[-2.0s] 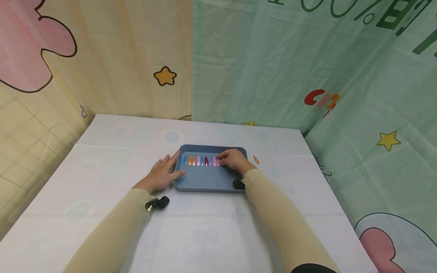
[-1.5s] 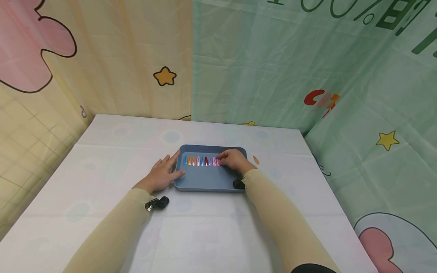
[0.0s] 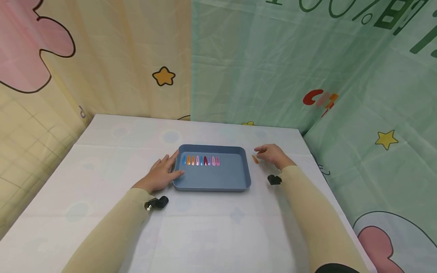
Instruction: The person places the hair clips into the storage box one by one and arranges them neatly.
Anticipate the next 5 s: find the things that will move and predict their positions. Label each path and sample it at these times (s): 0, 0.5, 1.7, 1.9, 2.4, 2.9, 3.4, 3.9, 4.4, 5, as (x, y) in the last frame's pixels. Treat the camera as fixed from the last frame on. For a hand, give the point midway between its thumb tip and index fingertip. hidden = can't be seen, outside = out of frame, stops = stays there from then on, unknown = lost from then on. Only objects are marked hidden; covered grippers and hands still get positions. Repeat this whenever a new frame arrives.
orange hair clip: (255, 159) (255, 159) (255, 159) (254, 159) (254, 155) (253, 150) (248, 145) (244, 144) (239, 145) (233, 149)
right hand: (255, 153) (255, 158) (253, 158) (252, 158) (250, 158) (251, 149) (244, 144) (241, 144) (236, 145) (229, 149)

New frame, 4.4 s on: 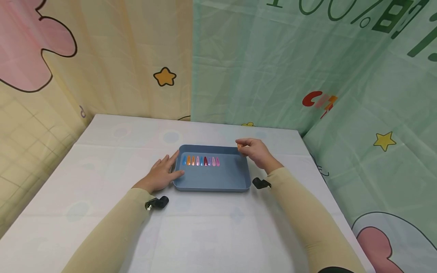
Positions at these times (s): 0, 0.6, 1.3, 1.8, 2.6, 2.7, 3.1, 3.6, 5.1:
orange hair clip: (240, 146) (233, 150) (230, 153) (226, 157) (224, 160) stops
right hand: (236, 146) (229, 149) (226, 151) (222, 156) (222, 160) stops

